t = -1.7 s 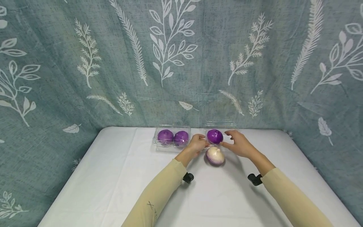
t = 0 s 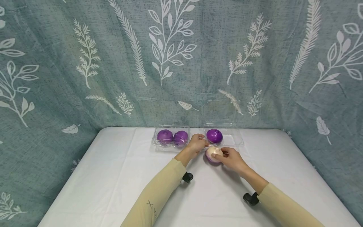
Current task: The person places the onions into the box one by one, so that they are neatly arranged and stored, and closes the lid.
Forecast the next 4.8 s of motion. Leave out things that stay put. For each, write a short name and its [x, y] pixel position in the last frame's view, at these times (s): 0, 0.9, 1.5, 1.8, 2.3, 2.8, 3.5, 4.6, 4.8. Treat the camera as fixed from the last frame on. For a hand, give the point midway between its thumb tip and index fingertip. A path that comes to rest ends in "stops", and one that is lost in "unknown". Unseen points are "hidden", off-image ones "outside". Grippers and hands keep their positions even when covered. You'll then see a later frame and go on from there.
pale white and purple onion: [214, 155] [215, 156] [220, 153] [222, 152] [225, 150] [228, 147] [230, 140] [231, 134] [231, 136]
right hand: [218, 151] [219, 152] [223, 149] [226, 148] [228, 146] [232, 143] [234, 137] [234, 132] [233, 133]

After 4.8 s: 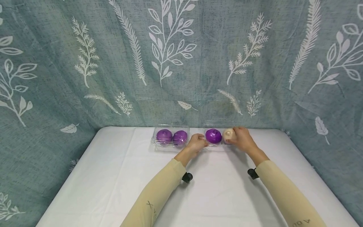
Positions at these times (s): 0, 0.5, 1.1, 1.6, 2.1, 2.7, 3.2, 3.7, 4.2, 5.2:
right hand: [232, 133] [232, 134] [240, 120] [239, 109] [243, 110] [245, 121] [243, 128] [243, 134] [244, 136] [244, 140]

